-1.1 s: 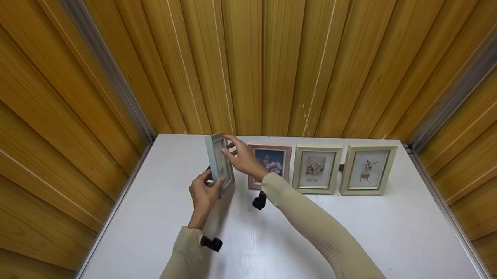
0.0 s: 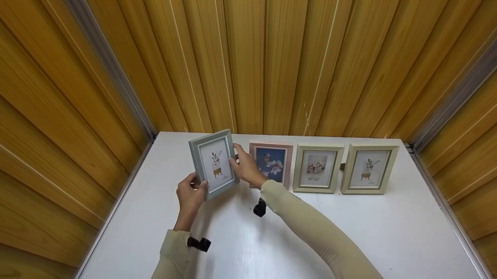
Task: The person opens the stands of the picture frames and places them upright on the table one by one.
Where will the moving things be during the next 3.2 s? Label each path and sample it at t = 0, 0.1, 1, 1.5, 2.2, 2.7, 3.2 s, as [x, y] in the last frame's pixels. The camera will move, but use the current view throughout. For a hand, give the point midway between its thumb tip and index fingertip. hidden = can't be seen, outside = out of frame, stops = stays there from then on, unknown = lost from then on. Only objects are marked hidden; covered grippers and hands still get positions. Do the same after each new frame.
left hand: [207, 180] [207, 180] [201, 165] [204, 161] [208, 158] [209, 160] unknown
right hand: [233, 153] [233, 154] [236, 153] [238, 159] [240, 161] stops

